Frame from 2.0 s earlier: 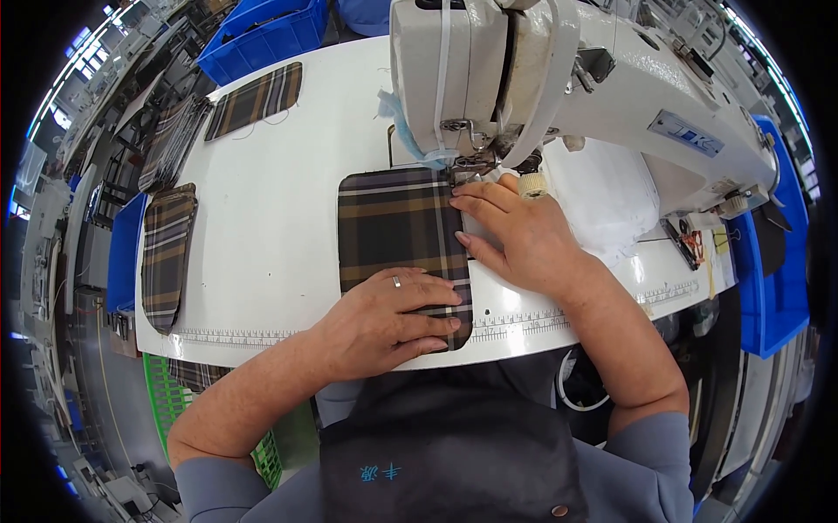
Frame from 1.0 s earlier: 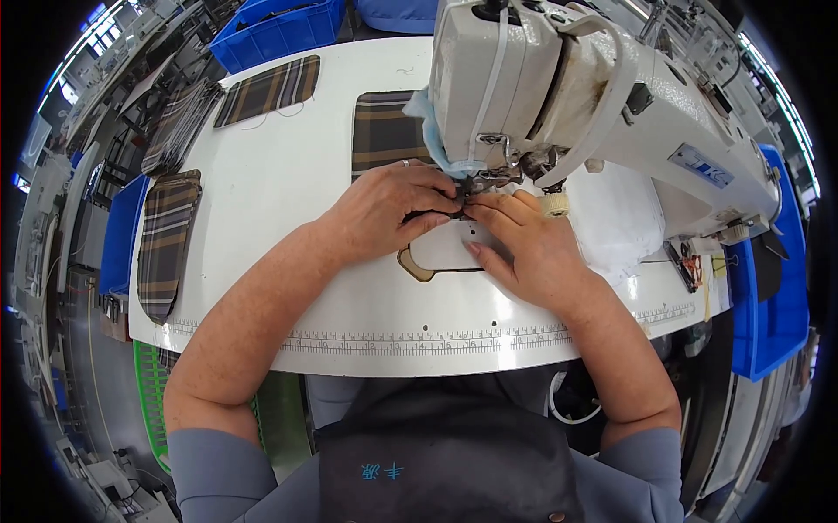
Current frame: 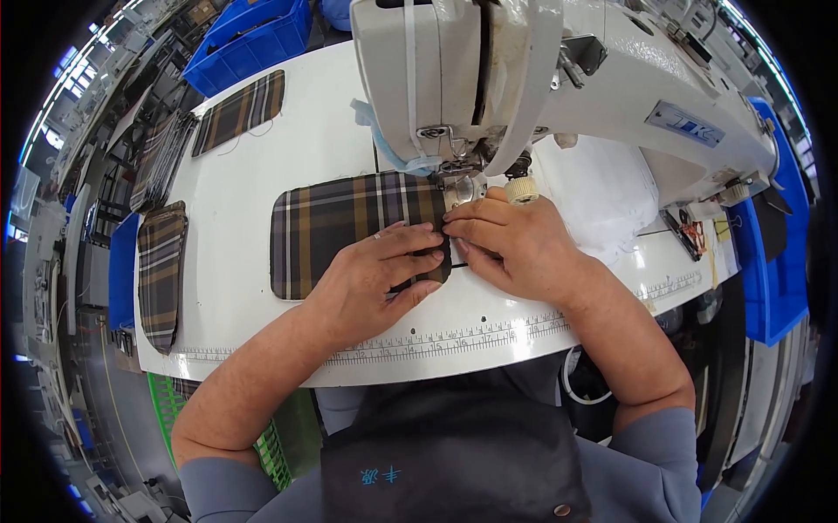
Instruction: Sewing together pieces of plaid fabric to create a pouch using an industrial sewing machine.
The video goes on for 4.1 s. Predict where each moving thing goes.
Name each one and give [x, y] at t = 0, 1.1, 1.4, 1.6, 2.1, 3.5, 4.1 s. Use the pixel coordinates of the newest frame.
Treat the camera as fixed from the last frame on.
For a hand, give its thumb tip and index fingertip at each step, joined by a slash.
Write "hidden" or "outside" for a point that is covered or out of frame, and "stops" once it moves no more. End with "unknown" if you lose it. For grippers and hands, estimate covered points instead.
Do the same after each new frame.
brown plaid fabric panel: [360, 235] [351, 176] [338, 268] [350, 324] [189, 98] [239, 110] [239, 110]
white lining piece: hidden hidden hidden hidden hidden [600, 181] [584, 186]
left hand: [429, 287]/[439, 255] [438, 231]/[413, 157] [415, 366]/[416, 256] [402, 401]/[418, 326] [179, 123]/[194, 94] [350, 276]/[340, 214] [465, 355]/[456, 290]
right hand: [467, 247]/[459, 233] [468, 240]/[456, 212] [461, 259]/[437, 215] [452, 277]/[425, 230] [454, 273]/[427, 229] [558, 225]/[571, 214] [605, 201]/[604, 200]

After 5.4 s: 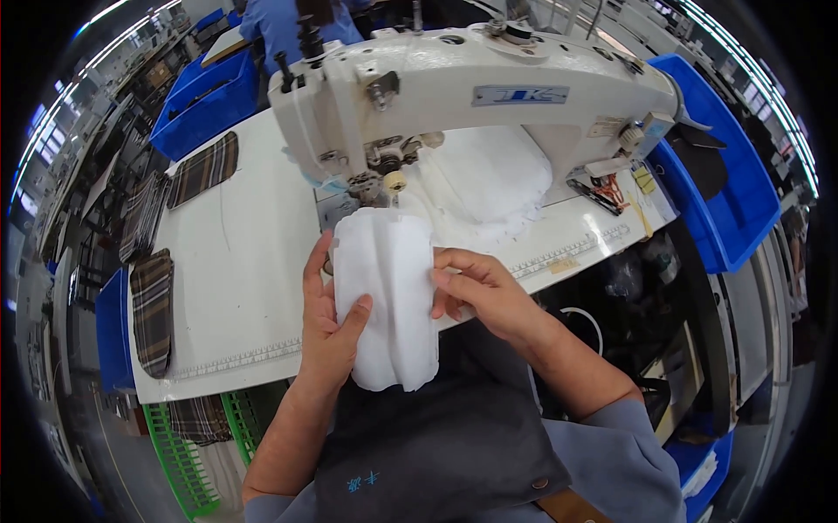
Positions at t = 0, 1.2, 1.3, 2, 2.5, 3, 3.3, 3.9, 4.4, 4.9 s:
brown plaid fabric panel: [152, 312] [152, 312] [152, 312] [152, 312] [151, 300] [150, 286] [150, 276] [271, 299] [361, 344] [334, 353]
white lining piece: [380, 298] [217, 334] [219, 306] [364, 323] [347, 325] [311, 301] [295, 299] [299, 286] [326, 252] [332, 284]
white lining piece: [414, 301] [510, 195] [518, 188] [499, 189] stops
left hand: [369, 295]/[330, 234] [205, 333]/[172, 297] [247, 337]/[232, 290] [387, 339]/[347, 280] [182, 326]/[167, 319] [166, 316]/[153, 323] [147, 316]/[140, 319] [273, 291]/[277, 280] [333, 288]/[294, 254] [324, 300]/[311, 298]
right hand: [433, 272]/[419, 280] [501, 148]/[499, 127] [499, 143]/[497, 122] [390, 283]/[376, 247] [383, 279]/[381, 253] [337, 272]/[343, 257] [319, 259]/[319, 247] [289, 254]/[319, 258] [353, 298]/[366, 284] [365, 329]/[372, 314]

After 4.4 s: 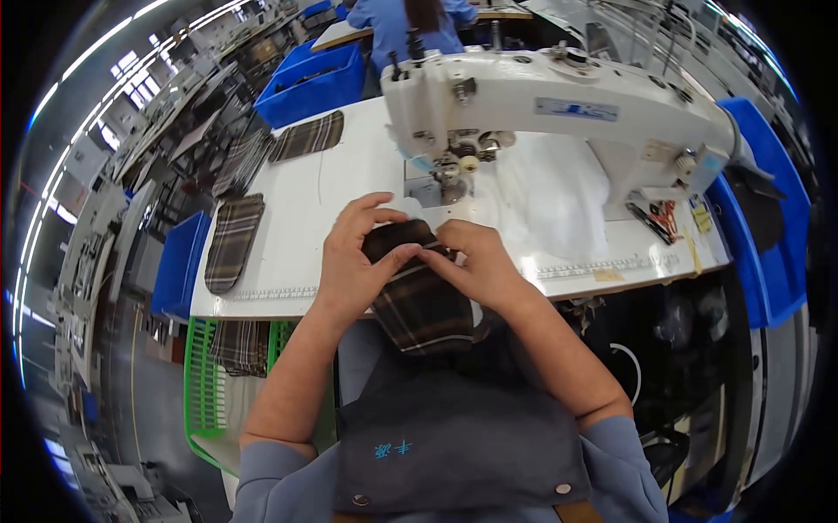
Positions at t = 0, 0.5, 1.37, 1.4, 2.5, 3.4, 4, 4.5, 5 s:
brown plaid fabric panel: [419, 290] [401, 289] [395, 283] [395, 283] [397, 272] [405, 248] [419, 219] [411, 224] [419, 225]
white lining piece: [411, 212] [414, 238] hidden hidden [448, 316] [444, 287] [435, 274] hidden hidden
left hand: [409, 242]/[385, 206] [399, 250]/[389, 247] [384, 254]/[383, 243] [384, 254]/[384, 245] [430, 212]/[426, 208] [438, 190]/[431, 171] [438, 304]/[431, 229] [442, 303]/[433, 259] [433, 284]/[438, 261]
right hand: [423, 259]/[438, 251] [426, 284]/[435, 274] [425, 274]/[436, 274] [425, 274]/[437, 274] [450, 250]/[435, 239] [461, 228]/[459, 227] [435, 228]/[439, 226] [430, 234]/[436, 224] [447, 242]/[452, 227]

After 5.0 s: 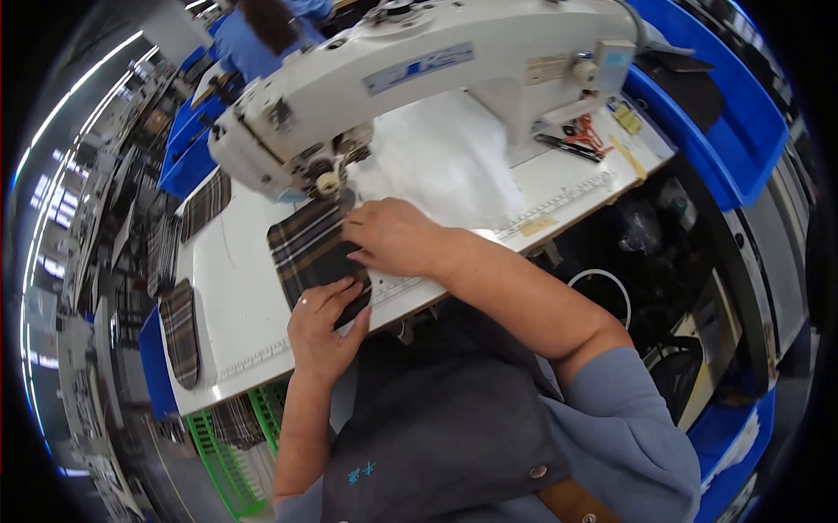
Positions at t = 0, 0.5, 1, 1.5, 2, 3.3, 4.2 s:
brown plaid fabric panel: [318, 259] [316, 263] [319, 266] [316, 265] [313, 261] [317, 267] [295, 208]
left hand: [358, 307]/[351, 284] [360, 303]/[358, 294] [365, 314]/[365, 302] [369, 312]/[368, 303] [353, 309]/[352, 291] [359, 296]/[365, 260] [327, 244]/[344, 229]
right hand: [357, 258]/[355, 241] [399, 315]/[380, 298] [401, 320]/[383, 303] [394, 303]/[381, 285] [382, 291]/[378, 284] [392, 299]/[387, 295] [359, 237]/[358, 229]

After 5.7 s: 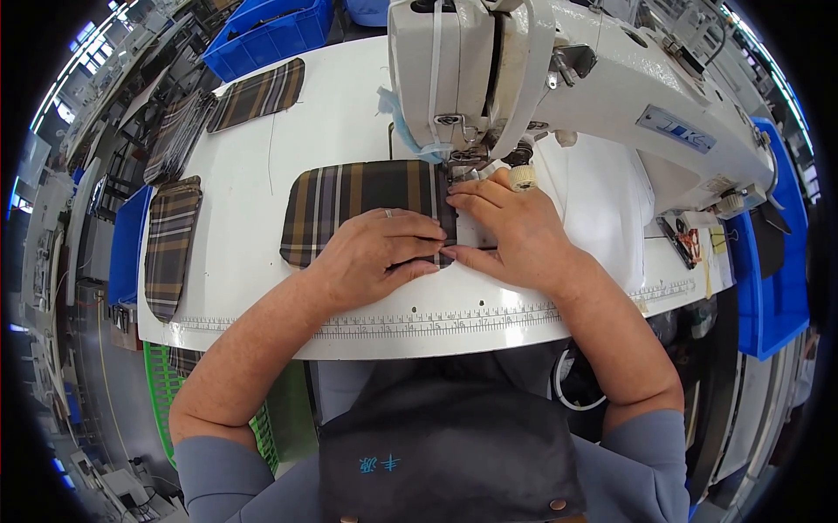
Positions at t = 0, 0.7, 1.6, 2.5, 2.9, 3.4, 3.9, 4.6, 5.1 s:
brown plaid fabric panel: [369, 213] [360, 171] [393, 243] [385, 139] [383, 133] [374, 149] [357, 253] [402, 265] [401, 254]
left hand: [426, 275]/[437, 243] [426, 202]/[436, 192] [431, 335]/[448, 281] [425, 215]/[440, 198] [427, 201]/[439, 183] [438, 218]/[417, 158] [399, 290]/[400, 260] [437, 262]/[438, 189] [444, 255]/[438, 184]
right hand: [457, 244]/[460, 202] [463, 229]/[459, 199] [458, 239]/[462, 203] [469, 226]/[462, 200] [468, 224]/[462, 198] [469, 226]/[460, 201] [478, 233]/[472, 220] [451, 268]/[454, 222] [456, 264]/[455, 215]

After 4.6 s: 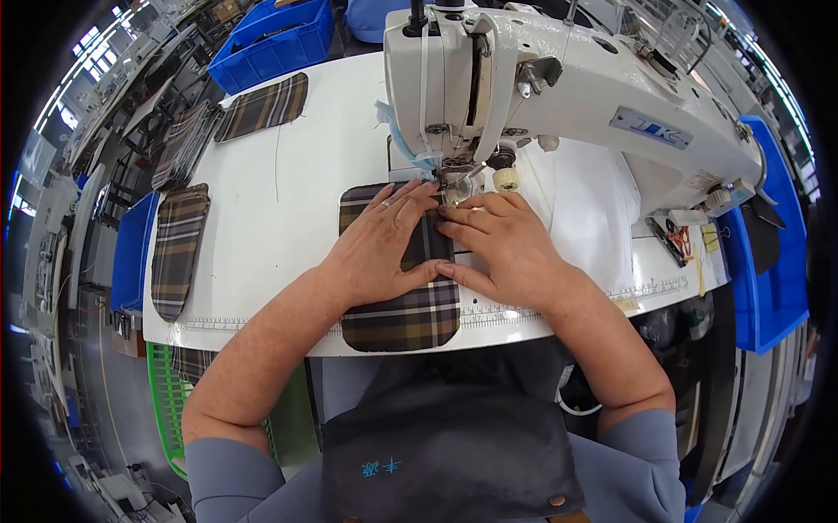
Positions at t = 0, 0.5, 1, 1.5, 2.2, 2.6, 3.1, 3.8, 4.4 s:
brown plaid fabric panel: [399, 267] [399, 257] [399, 252] [401, 251] [404, 251] [396, 242] [396, 205] [392, 184] [389, 169]
left hand: [433, 265]/[433, 195] [440, 258]/[433, 191] [438, 251]/[433, 189] [441, 247]/[433, 194] [438, 240]/[436, 192] [431, 324]/[440, 269] [427, 293]/[444, 268] [420, 256]/[437, 232] [422, 232]/[434, 218]
right hand: [445, 268]/[448, 226] [450, 266]/[449, 220] [452, 259]/[447, 219] [458, 241]/[456, 203] [462, 241]/[458, 208] [457, 248]/[454, 208] [461, 242]/[454, 209] stops

